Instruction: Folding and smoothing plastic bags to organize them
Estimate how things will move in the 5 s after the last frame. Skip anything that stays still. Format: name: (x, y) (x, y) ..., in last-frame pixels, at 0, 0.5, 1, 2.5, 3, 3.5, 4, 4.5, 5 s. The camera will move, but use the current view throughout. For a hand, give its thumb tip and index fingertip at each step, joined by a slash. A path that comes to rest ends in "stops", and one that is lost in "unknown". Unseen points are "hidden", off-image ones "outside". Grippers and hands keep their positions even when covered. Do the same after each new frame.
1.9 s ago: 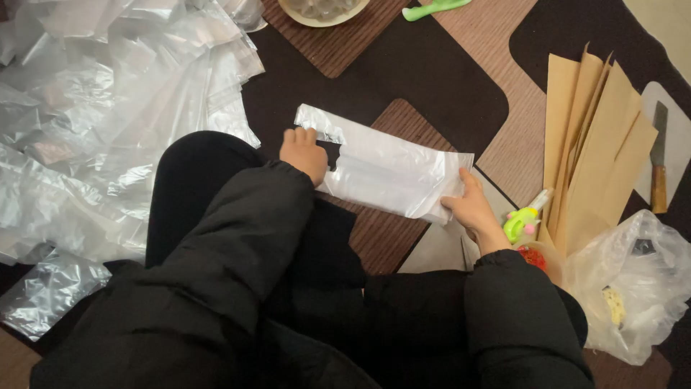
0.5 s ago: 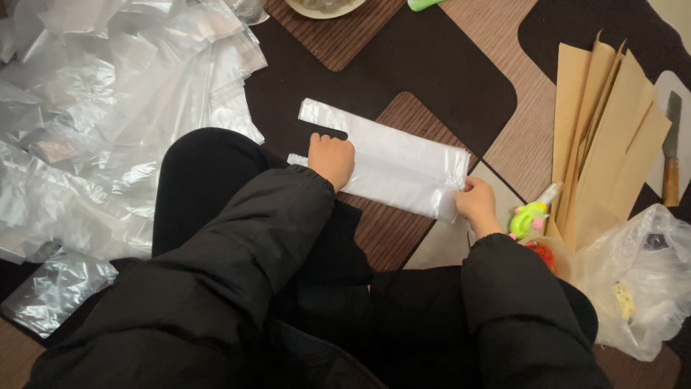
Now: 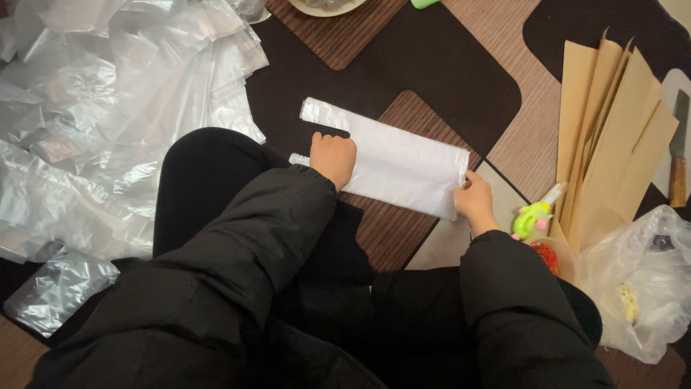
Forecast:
translucent white plastic bag: hidden hidden hidden hidden hidden outside (409, 157) (437, 165) (422, 137)
left hand: (340, 158)/(342, 165) (338, 157)/(340, 162) (335, 114)/(337, 110) (228, 82)/(234, 90) (117, 78)/(81, 60) (170, 46)/(166, 51) (421, 254)/(418, 245) (433, 217)/(423, 250) (396, 143)/(391, 143)
right hand: (453, 191)/(461, 174) (453, 192)/(459, 181) (458, 189)/(468, 181) (476, 172)/(486, 164) (470, 164)/(481, 155) (465, 159)/(469, 143) (447, 181)/(446, 163) (444, 181)/(449, 168) (454, 181)/(453, 156)

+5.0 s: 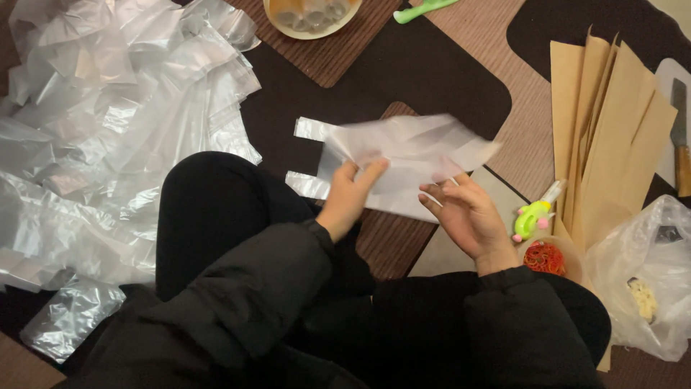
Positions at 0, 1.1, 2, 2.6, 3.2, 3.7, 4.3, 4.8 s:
translucent white plastic bag: (408, 155) (387, 153) (386, 177) (392, 177) stops
left hand: (382, 162)/(379, 162) (353, 153)/(360, 137) (318, 171)/(314, 138) (313, 182)/(314, 181) (333, 183)/(332, 183) (336, 179)/(334, 178) (339, 181)/(334, 180) (348, 166)/(350, 147)
right hand: (443, 194)/(440, 170) (423, 192)/(437, 175) (445, 201)/(455, 160) (458, 198)/(478, 163) (462, 200)/(468, 187) (454, 201)/(458, 188) (454, 202)/(451, 190) (462, 205)/(462, 198)

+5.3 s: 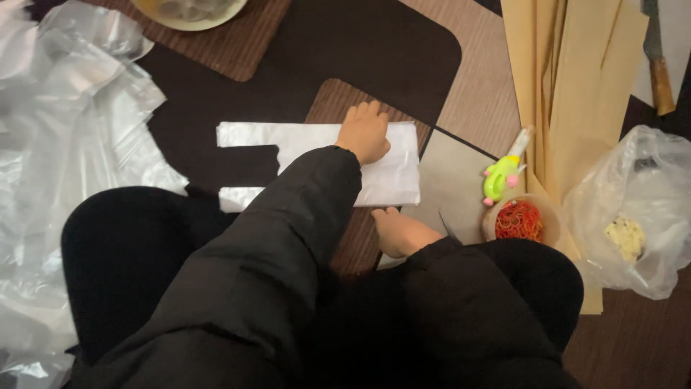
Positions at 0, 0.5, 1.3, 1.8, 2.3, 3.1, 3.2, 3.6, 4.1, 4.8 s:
translucent white plastic bag: hidden hidden hidden hidden outside (359, 172) (359, 169) (349, 144) (326, 126) (331, 128)
left hand: (380, 142)/(380, 126) (383, 144)/(381, 127) (213, 109)/(214, 103) (26, 130)/outside outside (304, 189)/(313, 161) (308, 183)/(311, 159) (287, 134)/(292, 137) (250, 103)/(261, 100) (246, 104)/(259, 106)
right hand: (389, 237)/(381, 216) (383, 235)/(379, 208) (451, 174)/(446, 170) (488, 171)/(489, 167) (470, 174)/(470, 172) (476, 105)/(424, 122) (437, 128)/(426, 129) (438, 145)/(445, 146) (420, 144)/(447, 156) (410, 153)/(415, 139)

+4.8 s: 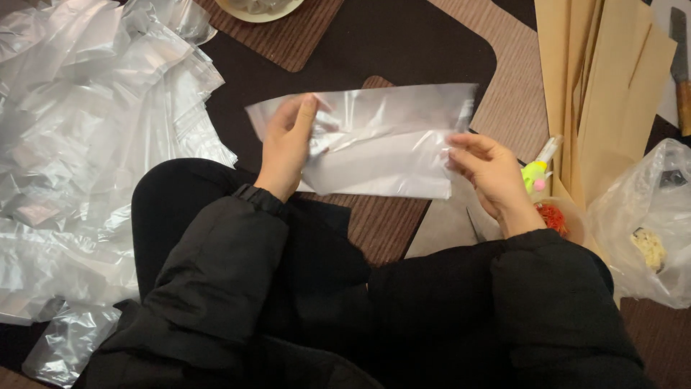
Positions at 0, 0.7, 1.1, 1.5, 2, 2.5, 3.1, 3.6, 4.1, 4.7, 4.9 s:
translucent white plastic bag: (380, 122) (374, 162) (378, 160) (379, 159) (378, 157) (379, 156) (384, 154) (379, 157) (353, 148) stops
left hand: (313, 93)/(319, 96) (316, 148)/(276, 117) (302, 174)/(314, 160) (290, 169)/(285, 170) (282, 163)/(274, 158) (312, 157)/(304, 147) (317, 191)/(313, 157) (293, 161)/(268, 140) (91, 104)/(57, 84) (48, 64)/(52, 65) (73, 36)/(81, 44)
right hand: (448, 153)/(454, 140) (452, 181)/(449, 147) (451, 182)/(450, 150) (453, 185)/(452, 151) (447, 180)/(447, 153) (451, 181)/(452, 151) (438, 182)/(450, 166) (454, 174)/(460, 169) (441, 160)/(450, 143) (449, 153)/(451, 140) (448, 145)/(452, 130)

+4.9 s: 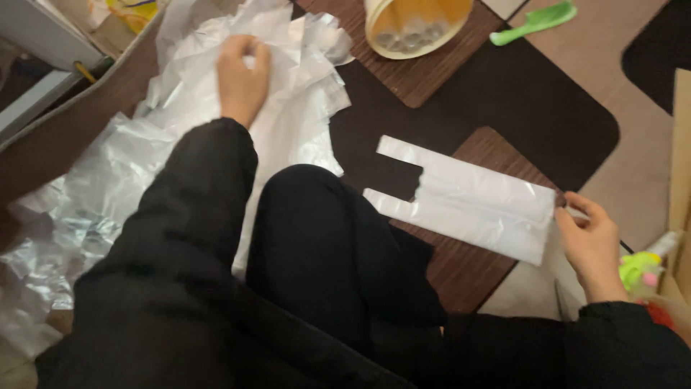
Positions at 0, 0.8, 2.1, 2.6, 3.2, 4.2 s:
translucent white plastic bag: (243, 43) (548, 220) (562, 227) (559, 225) (541, 219) (520, 212)
left hand: (263, 46)/(265, 53) (462, 175)/(456, 182) (476, 210)/(475, 205) (469, 241)/(475, 213) (465, 239)/(468, 217) (426, 187)/(423, 138)
right hand: (560, 211)/(566, 196) (568, 213)/(579, 206) (599, 210)/(592, 202) (576, 218)/(585, 197) (566, 213)/(574, 190) (542, 231)/(553, 194)

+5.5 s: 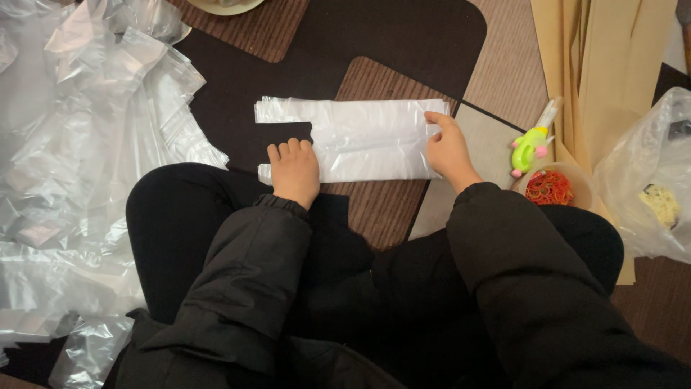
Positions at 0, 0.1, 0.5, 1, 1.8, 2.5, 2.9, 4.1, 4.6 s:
translucent white plastic bag: hidden hidden hidden hidden (107, 71) (325, 118) (364, 163) (377, 140) (373, 137)
left hand: (304, 162)/(304, 158) (303, 164)/(304, 160) (303, 162)/(304, 161) (305, 138)/(304, 120) (124, 74)/(118, 67) (305, 83)/(304, 72) (351, 128)/(349, 101) (315, 178)/(308, 169) (270, 154)/(260, 153)
right hand: (438, 139)/(426, 116) (432, 144)/(419, 118) (423, 151)/(415, 121) (421, 151)/(409, 125) (451, 114)/(440, 92) (403, 163)/(422, 108) (418, 132)/(424, 127) (450, 134)/(447, 120) (444, 141)/(445, 122)

